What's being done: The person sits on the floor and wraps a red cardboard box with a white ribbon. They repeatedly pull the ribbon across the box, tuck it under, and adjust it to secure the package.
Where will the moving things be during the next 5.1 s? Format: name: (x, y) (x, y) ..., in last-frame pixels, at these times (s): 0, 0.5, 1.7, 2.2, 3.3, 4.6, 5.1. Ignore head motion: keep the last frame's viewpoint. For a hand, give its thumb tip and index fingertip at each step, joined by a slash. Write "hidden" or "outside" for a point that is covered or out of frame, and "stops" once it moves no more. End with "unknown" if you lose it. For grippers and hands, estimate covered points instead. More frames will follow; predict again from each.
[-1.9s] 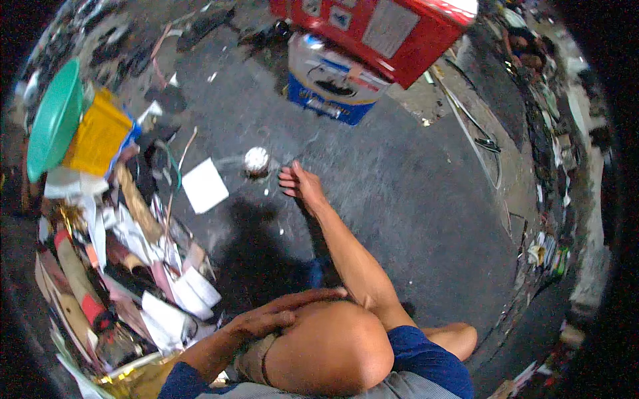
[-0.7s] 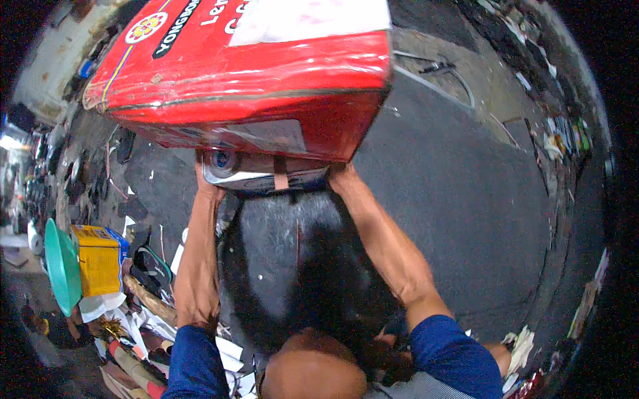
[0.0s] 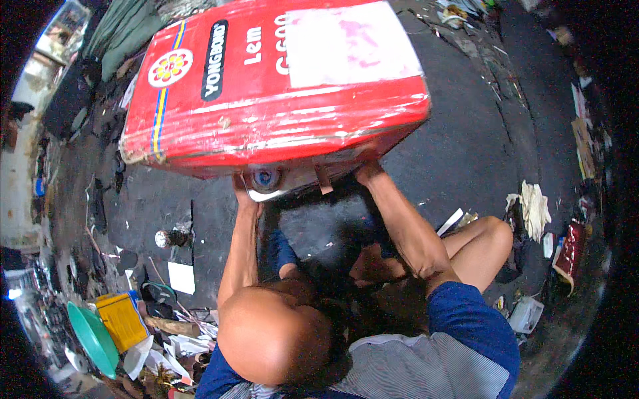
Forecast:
blue and white box: (298, 182) (304, 163) stops
bundle of gold and white ribbons: (454, 221) (454, 221) (422, 252) (431, 257) (317, 232) (320, 222) (320, 222)
white and gold ribbon strip: hidden hidden hidden hidden hidden (253, 90) (230, 99)
left hand: (236, 166)/(246, 156) (179, 174)/(189, 164) (334, 189)/(331, 185) (420, 263)/(417, 256) (282, 277)/(283, 257) (122, 143)/(120, 141) (367, 60)/(364, 45)
right hand: (347, 135)/(346, 124) (402, 119)/(373, 113) (417, 272)/(413, 279) (416, 265)/(411, 252) (404, 222)/(405, 219) (399, 66)/(397, 70) (384, 57)/(389, 42)

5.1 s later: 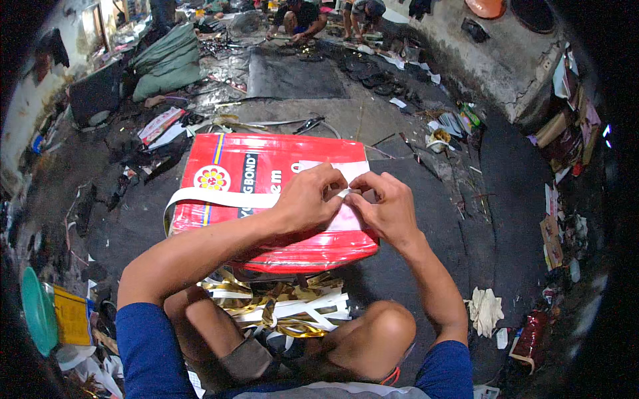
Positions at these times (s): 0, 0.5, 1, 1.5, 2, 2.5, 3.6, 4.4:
white and gold ribbon strip: (245, 199) (279, 175) (265, 212) (307, 188) (380, 181) (376, 194) (340, 201) (382, 219)
left hand: (340, 197)/(341, 185) (343, 203)/(344, 196) (345, 202)/(343, 193) (343, 197)/(339, 194) (363, 199)/(360, 196) (367, 195)/(362, 195) (360, 196)/(356, 196) (360, 200)/(359, 200)
right hand: (351, 197)/(358, 186) (355, 207)/(356, 197) (357, 202)/(361, 196) (356, 197)/(367, 189) (374, 187)/(373, 202) (394, 178)/(376, 194) (356, 201)/(351, 206) (349, 243)/(348, 246)

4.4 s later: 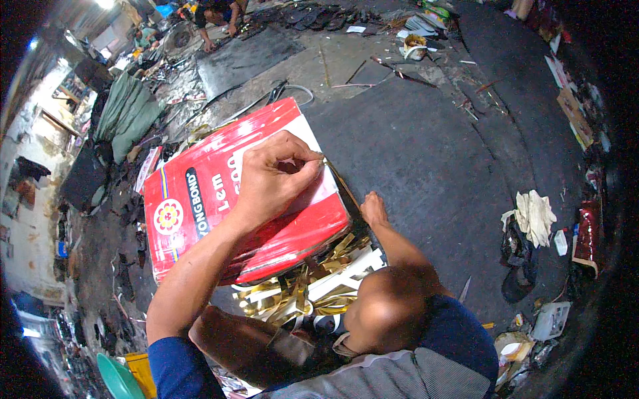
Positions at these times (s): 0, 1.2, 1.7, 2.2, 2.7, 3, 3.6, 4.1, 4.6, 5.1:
white and gold ribbon strip: (337, 178) (372, 223) (382, 212) stops
white and gold ribbon strip: hidden hidden hidden hidden (282, 270) (220, 221) (162, 238) (171, 229) stops
left hand: (316, 161)/(315, 161) (317, 188)/(325, 160) (333, 211)/(328, 133) (304, 315)/(318, 283) (238, 285)/(242, 273) (144, 274)/(142, 268) (300, 172)/(290, 152) (302, 174)/(297, 165) (300, 166)/(294, 165) (304, 160)/(302, 158)
right hand: (362, 195)/(363, 197) (386, 182)/(388, 182) (415, 203)/(417, 201) (330, 317)/(324, 313) (328, 278)/(317, 251) (329, 179)/(334, 180) (301, 163)/(303, 145) (315, 173)/(313, 160) (316, 158)/(319, 150) (322, 138)/(334, 148)

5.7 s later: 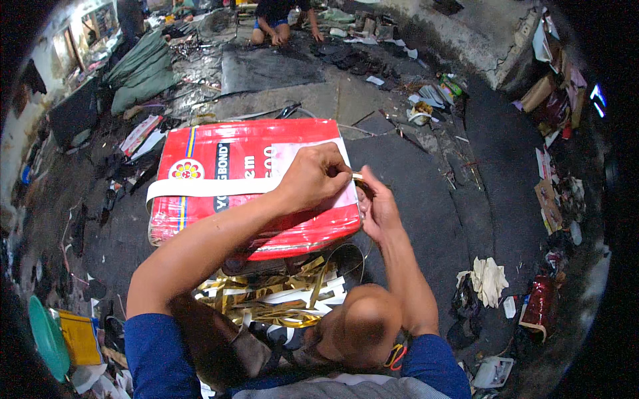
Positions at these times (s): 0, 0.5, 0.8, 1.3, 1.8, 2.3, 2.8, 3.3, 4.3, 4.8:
white and gold ribbon strip: (225, 187) (234, 187) (260, 192) (382, 198) (426, 195) (380, 226) (411, 211) stops
white and gold ribbon strip: hidden hidden hidden hidden hidden hidden hidden (354, 267) (209, 184) (221, 184)
left hand: (347, 172)/(341, 172) (341, 173)/(335, 173) (336, 174)/(331, 173) (340, 177)/(339, 175) (328, 188)/(344, 180) (329, 200)/(353, 177) (339, 216)/(356, 173) (352, 274)/(375, 209) (306, 180)/(306, 152) (327, 188)/(325, 180)
right hand: (364, 164)/(359, 179) (351, 144)/(347, 152) (339, 187)/(337, 193) (335, 227)/(339, 227) (350, 243)/(357, 240) (383, 241)/(394, 238) (347, 257)/(343, 248) (354, 279)/(357, 257) (323, 178)/(327, 163) (341, 188)/(341, 178)

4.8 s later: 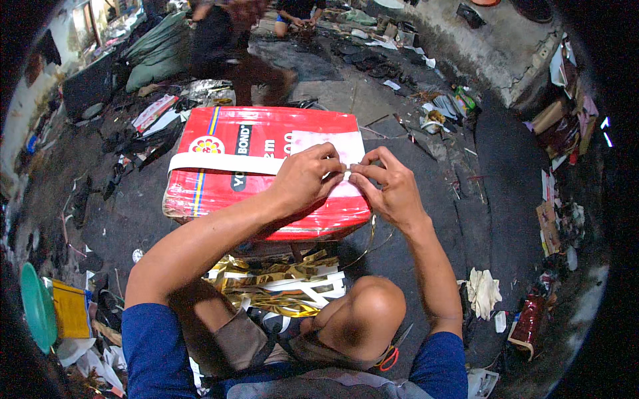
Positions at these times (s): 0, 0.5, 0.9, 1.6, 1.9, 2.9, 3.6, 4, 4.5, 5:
white and gold ribbon strip: (240, 164) (235, 162) (242, 162) (260, 162) (267, 165) (286, 167) (362, 198) (375, 215) (406, 236) (400, 248)
left hand: (341, 178)/(341, 170) (340, 176)/(339, 168) (338, 171)/(335, 169) (353, 172)/(344, 173) (358, 171)/(353, 170) (353, 169)/(349, 168) (356, 172)/(354, 171) (340, 182)/(360, 170) (371, 207)/(363, 154) (358, 205)/(368, 168)
right hand: (355, 180)/(356, 170) (356, 176)/(357, 165) (353, 170)/(361, 165) (364, 168)/(367, 181) (373, 162)/(366, 176) (343, 199)/(341, 201) (339, 241)/(347, 247) (370, 242)/(377, 240) (423, 245)/(431, 249) (293, 283)/(297, 273)

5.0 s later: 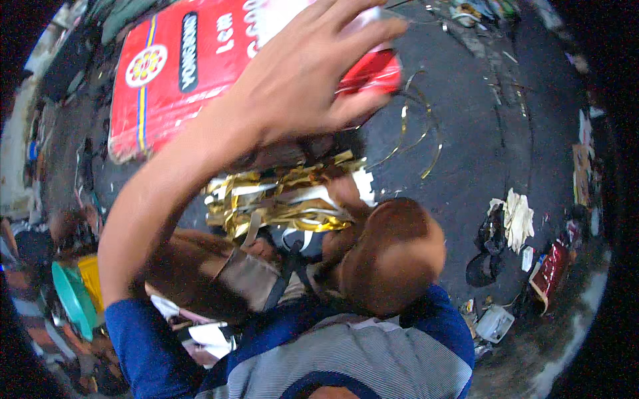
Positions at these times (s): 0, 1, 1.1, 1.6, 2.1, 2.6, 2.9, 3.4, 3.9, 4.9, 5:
white and gold ribbon strip: hidden (278, 105) (256, 88) (242, 44) (190, 63) (190, 61) (190, 61) (190, 60) (195, 59) (209, 66) (208, 65)
left hand: (386, 92)/(397, 33) (213, 193)/(203, 145) (181, 183)/(169, 141) (220, 27)/outside (331, 40)/(324, 31) (330, 43)/(328, 29) (333, 42)/(329, 28) (335, 43)/(328, 33) (339, 37)/(329, 34) (373, 35)/(365, 32) (373, 28)/(365, 26)
right hand: (314, 189)/(318, 177) (478, 73)/(450, 41) (493, 41)/(464, 12) (335, 27)/(339, 9) (354, 37)/(354, 26) (358, 42)/(357, 25) (357, 43)/(358, 25) (356, 44)/(357, 27) (352, 31)/(363, 27) (386, 28)/(390, 42) (389, 22)/(388, 37)

